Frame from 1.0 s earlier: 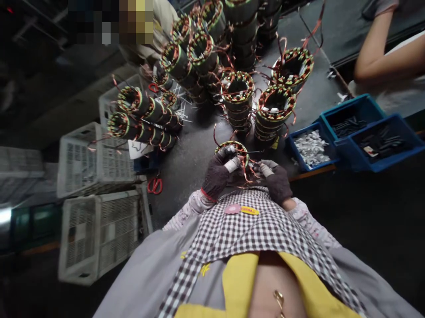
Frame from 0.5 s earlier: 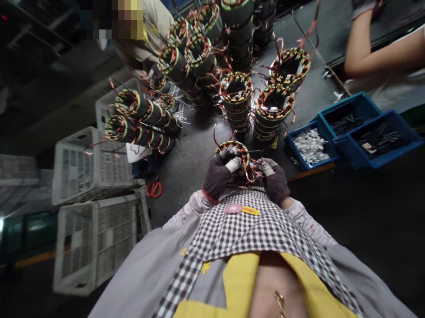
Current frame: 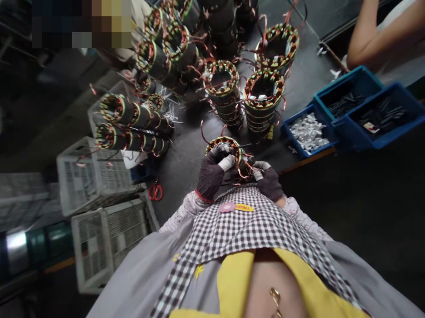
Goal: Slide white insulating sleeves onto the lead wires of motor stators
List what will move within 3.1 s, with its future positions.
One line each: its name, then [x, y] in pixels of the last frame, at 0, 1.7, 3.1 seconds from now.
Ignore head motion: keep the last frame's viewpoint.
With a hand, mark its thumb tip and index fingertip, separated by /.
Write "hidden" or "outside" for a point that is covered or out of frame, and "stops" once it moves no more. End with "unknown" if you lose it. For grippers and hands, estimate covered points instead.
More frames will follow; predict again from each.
left hand: [238, 157]/[231, 150] [242, 163]/[233, 153] [230, 147]/[221, 135]
right hand: [254, 169]/[252, 166] [260, 166]/[259, 158] [249, 162]/[250, 163]

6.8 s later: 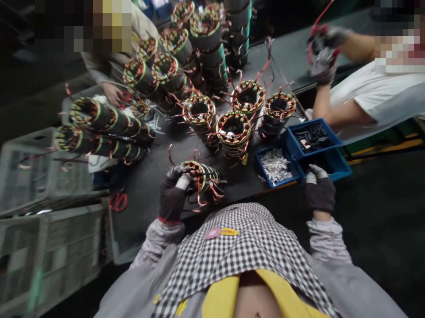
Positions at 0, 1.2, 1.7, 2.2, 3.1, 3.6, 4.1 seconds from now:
copper-wound motor stator with lead wires: [199, 180] [202, 183] [201, 182] [195, 179] [196, 177] [194, 178] [189, 179]
left hand: [193, 170]/[188, 169] [193, 172]/[189, 171] [194, 174]/[190, 172] [192, 175]/[191, 173] [197, 175]/[193, 172] [200, 174]/[196, 172] [197, 181]/[194, 174]
right hand: [305, 171]/[303, 164] [221, 184]/[219, 182] [218, 184]/[216, 184] [235, 172]/[232, 175] [213, 181]/[213, 187] unknown

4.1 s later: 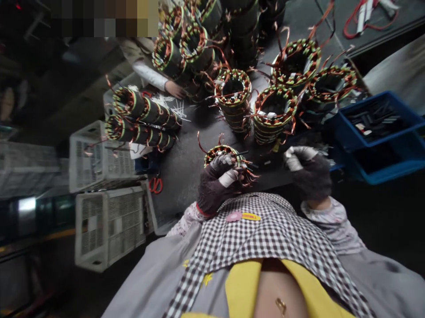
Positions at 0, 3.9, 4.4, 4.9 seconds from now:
copper-wound motor stator with lead wires: [224, 165] [226, 150] stops
blue bin of dark sleeves: [375, 121] [417, 115] [392, 117] [377, 119]
left hand: [239, 167]/[232, 160] [356, 121]/[363, 116] unknown
right hand: [286, 154]/[285, 154] [358, 158]/[366, 162] [369, 159]/[360, 156] [374, 141]/[363, 138]

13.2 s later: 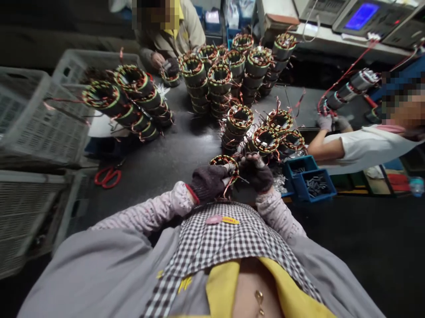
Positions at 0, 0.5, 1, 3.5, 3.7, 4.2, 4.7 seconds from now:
right hand: [243, 156]/[243, 161] [229, 162]/[225, 158] [225, 165]/[222, 159] [230, 176]/[231, 172] [230, 170]/[229, 171] [233, 190]/[224, 183] unknown

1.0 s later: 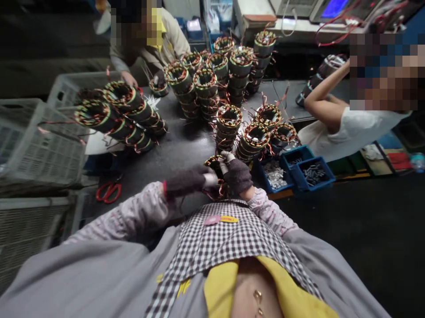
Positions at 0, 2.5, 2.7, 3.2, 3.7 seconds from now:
left hand: [215, 182]/[212, 187] [196, 178]/[193, 169] [188, 173]/[188, 164] [218, 188]/[219, 184] [228, 188]/[228, 176]
right hand: [219, 166]/[216, 161] [227, 176]/[228, 173] [226, 171]/[225, 172] [230, 190]/[222, 184] unknown

